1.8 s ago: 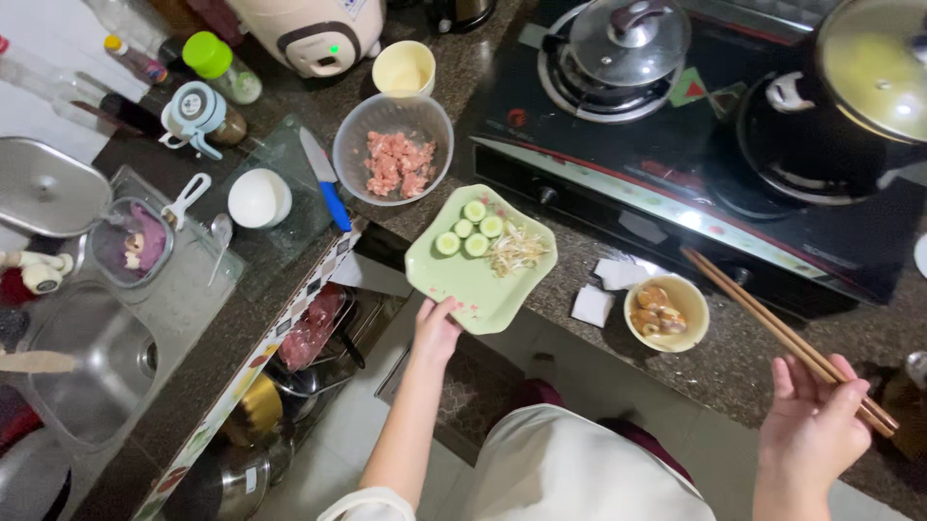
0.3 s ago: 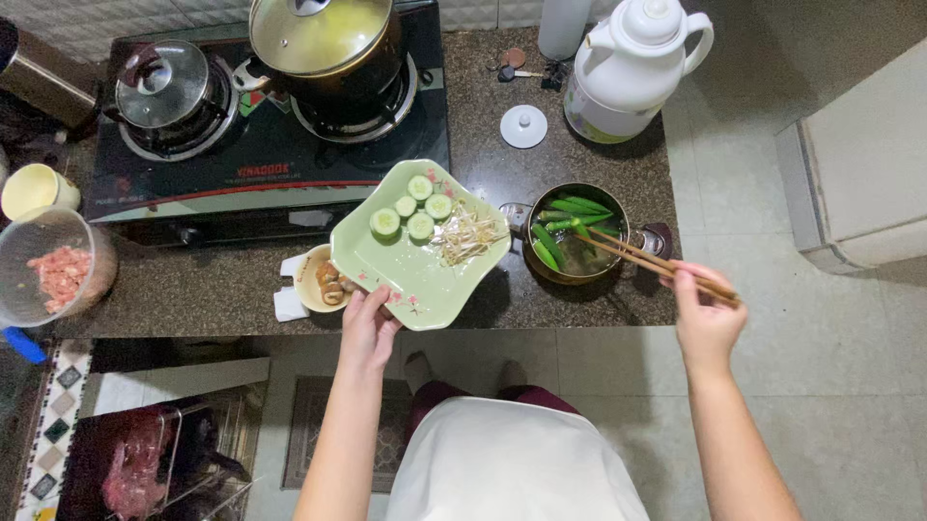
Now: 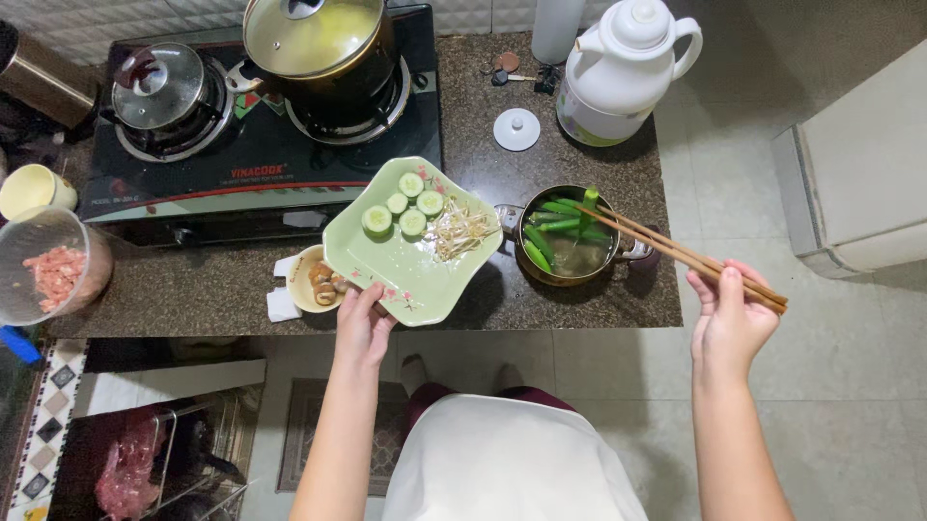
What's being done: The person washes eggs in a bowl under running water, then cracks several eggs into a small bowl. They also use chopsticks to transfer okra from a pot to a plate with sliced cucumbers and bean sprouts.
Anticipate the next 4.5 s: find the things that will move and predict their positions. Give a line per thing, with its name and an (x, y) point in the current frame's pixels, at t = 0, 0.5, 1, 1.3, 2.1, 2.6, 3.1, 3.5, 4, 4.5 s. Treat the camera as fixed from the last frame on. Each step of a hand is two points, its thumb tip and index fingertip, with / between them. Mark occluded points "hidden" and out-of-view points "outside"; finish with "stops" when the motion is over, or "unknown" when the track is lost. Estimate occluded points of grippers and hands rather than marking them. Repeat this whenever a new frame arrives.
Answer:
green square plate: (413, 242) (437, 240) (450, 235) (452, 232) (483, 222) (453, 224) (442, 227) (446, 226) (454, 231) (466, 230)
pair of wooden chopsticks: (684, 256) (693, 260) (658, 272) (671, 272) (567, 339) (662, 294) (664, 262) (720, 265) (726, 280) (593, 318)
green okra pod: (588, 205) (599, 201) (626, 173) (640, 156) (504, 271) (472, 259) (462, 263) (466, 263) (473, 266) (477, 269)
green okra pod: hidden hidden hidden hidden hidden hidden (576, 225) (609, 206) (629, 219) (482, 260)
left hand: (376, 287)/(375, 271) (398, 285)/(397, 266) (412, 275)/(412, 261) (414, 274)/(412, 255) (438, 264)/(440, 254) (416, 268)/(416, 254) (409, 274)/(405, 255) (410, 272)/(408, 255) (417, 273)/(416, 257) (426, 273)/(426, 259)
right hand: (732, 271)/(729, 263) (721, 277)/(716, 270) (684, 329)/(662, 312) (704, 333)/(682, 318) (590, 390)/(574, 368) (669, 307)/(665, 291) (684, 271)/(683, 263) (767, 285)/(766, 277) (765, 294)/(764, 288) (621, 342)/(622, 340)

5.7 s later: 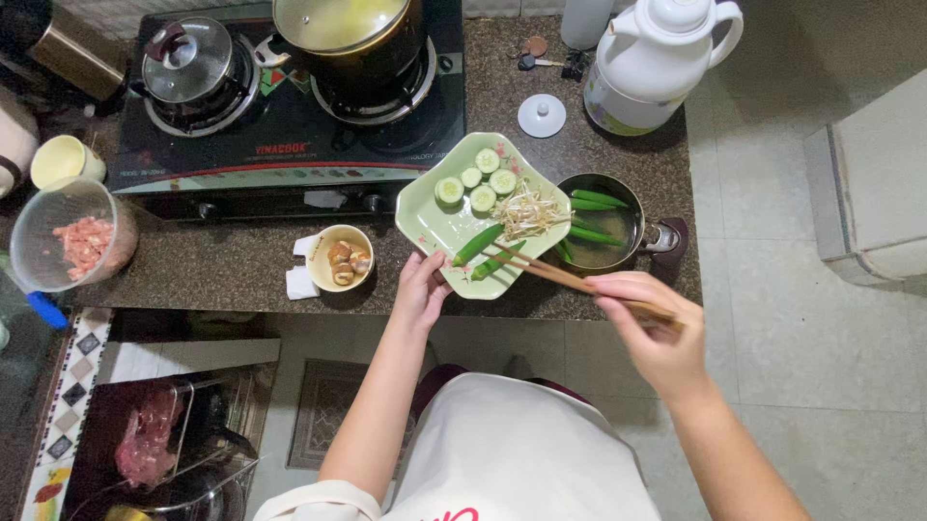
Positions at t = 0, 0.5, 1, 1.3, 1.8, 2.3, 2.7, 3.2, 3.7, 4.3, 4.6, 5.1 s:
green square plate: (482, 216) (455, 214) (451, 219) (451, 216) (459, 216) (458, 217) (462, 215) (485, 212) (481, 212) (449, 205) (450, 192) (459, 186)
pair of wooden chopsticks: (582, 284) (647, 262) (655, 245) (687, 249) (702, 252) (701, 260) (711, 261) (611, 291) (579, 312) (645, 232) (642, 228) (706, 256)
green okra pod: (497, 260) (475, 256) (471, 261) (472, 258) (477, 258) (477, 258) (483, 256) (500, 257) (497, 257) (470, 248) (466, 237) (474, 231)
green okra pod: (478, 245) (454, 243) (450, 247) (451, 243) (457, 243) (456, 244) (462, 243) (483, 239) (477, 239) (450, 232) (448, 218) (456, 212)
green okra pod: hidden hidden (582, 221) (593, 195) (631, 206) (629, 205) (644, 206) (519, 236) (497, 246) (460, 242) (458, 228) (466, 223)
green okra pod: hidden hidden hidden hidden hidden (612, 207) (612, 207) (612, 207) (612, 207) (612, 207) (579, 201) (626, 193)
left hand: (438, 255)/(440, 242) (415, 257)/(416, 241) (412, 263)/(410, 245) (412, 260)/(410, 241) (417, 259)/(416, 241) (418, 258)/(416, 240) (422, 258)/(422, 239) (443, 253)/(444, 237) (437, 253)/(437, 237) (409, 249)/(408, 230) (406, 233)/(408, 216) (414, 224)/(417, 207)
right hand: (605, 300)/(602, 288) (648, 274)/(644, 251) (673, 244)/(668, 239) (730, 259)/(726, 253) (751, 275)/(750, 270) (742, 280)/(738, 278) (755, 285)/(752, 283) (663, 306)/(659, 298) (607, 327)/(607, 312) (658, 237)/(659, 227) (660, 227)/(660, 223) (746, 279)/(747, 274)

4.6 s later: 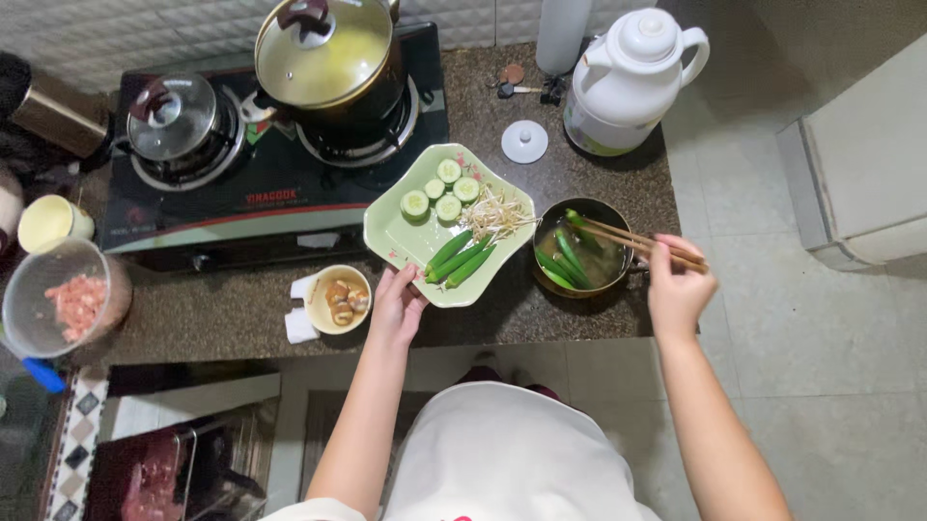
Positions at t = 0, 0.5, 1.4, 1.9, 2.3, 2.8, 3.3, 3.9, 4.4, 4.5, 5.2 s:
green square plate: (449, 224) (457, 218) (471, 217) (481, 219) (477, 219) (462, 222) (455, 225) (453, 226) (457, 226) (457, 226) (448, 233)
pair of wooden chopsticks: (643, 243) (708, 265) (722, 271) (553, 290) (550, 288) (676, 247) (682, 238) (663, 243) (611, 279) (617, 283) (640, 246)
green okra pod: (469, 266) (476, 260) (495, 256) (504, 258) (500, 260) (485, 261) (479, 263) (479, 264) (483, 264) (482, 265) (475, 271)
green okra pod: (449, 250) (457, 244) (474, 242) (481, 248) (479, 244) (464, 246) (458, 251) (456, 252) (460, 252) (459, 252) (453, 257)
green okra pod: (461, 259) (468, 253) (485, 251) (495, 254) (490, 252) (475, 257) (468, 259) (468, 260) (472, 260) (471, 261) (464, 266)
green okra pod: (581, 226) (625, 213) (613, 220) (494, 234) (464, 235) (448, 236) (441, 241) (440, 242) (444, 242) (444, 242) (437, 250)
left hand: (409, 270)/(409, 251) (417, 260)/(417, 241) (438, 264)/(434, 246) (446, 264)/(441, 247) (440, 264)/(437, 250) (430, 270)/(425, 253) (421, 277)/(415, 257) (420, 278)/(413, 257) (424, 277)/(418, 258) (422, 277)/(417, 258) (417, 283)/(412, 262)
right hand: (661, 242)/(660, 237) (750, 284)/(750, 279) (780, 290)/(776, 282) (572, 314)/(571, 306) (567, 307)/(561, 294) (709, 251)/(709, 247) (723, 241)/(726, 233) (714, 243)/(714, 235) (648, 286)/(641, 281) (654, 291)/(650, 285) (660, 239)/(658, 233)

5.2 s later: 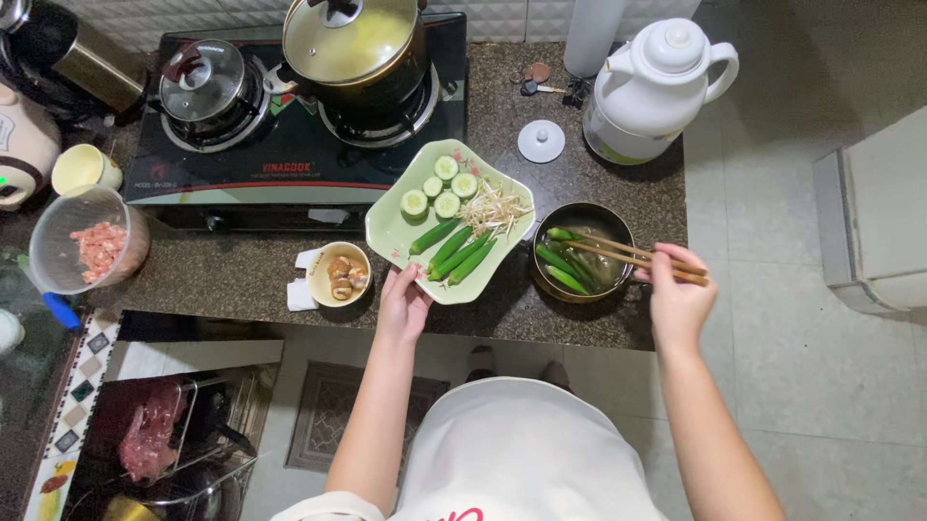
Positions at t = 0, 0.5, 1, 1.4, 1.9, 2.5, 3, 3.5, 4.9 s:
green square plate: (449, 221) (448, 218) (462, 219) (481, 223) (460, 222) (459, 221) (459, 222) (462, 221) (434, 303)
pair of wooden chopsticks: (637, 258) (706, 264) (702, 281) (540, 282) (637, 271) (652, 271) (709, 270) (693, 280) (602, 233)
green okra pod: (471, 262) (470, 259) (481, 261) (499, 264) (480, 264) (478, 263) (478, 262) (480, 262) (461, 339)
green okra pod: (450, 246) (450, 243) (461, 245) (479, 249) (459, 249) (458, 248) (458, 248) (461, 247) (438, 328)
green okra pod: (461, 256) (459, 253) (471, 254) (489, 258) (469, 257) (468, 256) (468, 256) (469, 255) (448, 331)
green okra pod: (435, 236) (435, 231) (446, 232) (461, 235) (442, 234) (442, 233) (442, 233) (445, 231) (421, 317)
green okra pod: (566, 237) (626, 218) (612, 226) (468, 240) (448, 242) (446, 240) (446, 241) (449, 238) (429, 322)
green okra pod: hidden (575, 269) (575, 269) (575, 269) (575, 269) (569, 243) (616, 221) (581, 216) (455, 337)
left hand: (411, 267)/(410, 245) (410, 262)/(408, 242) (422, 263)/(420, 244) (438, 267)/(438, 250) (421, 266)/(420, 247) (419, 265)/(417, 245) (419, 265)/(418, 246) (422, 263)/(420, 244) (406, 345)/(409, 337)
right hand: (659, 252)/(657, 246) (752, 272)/(751, 269) (754, 294)/(757, 290) (565, 295)/(561, 287) (669, 284)/(662, 279) (685, 274)/(682, 267) (755, 284)/(756, 279) (740, 293)/(741, 287) (631, 293)/(629, 272)

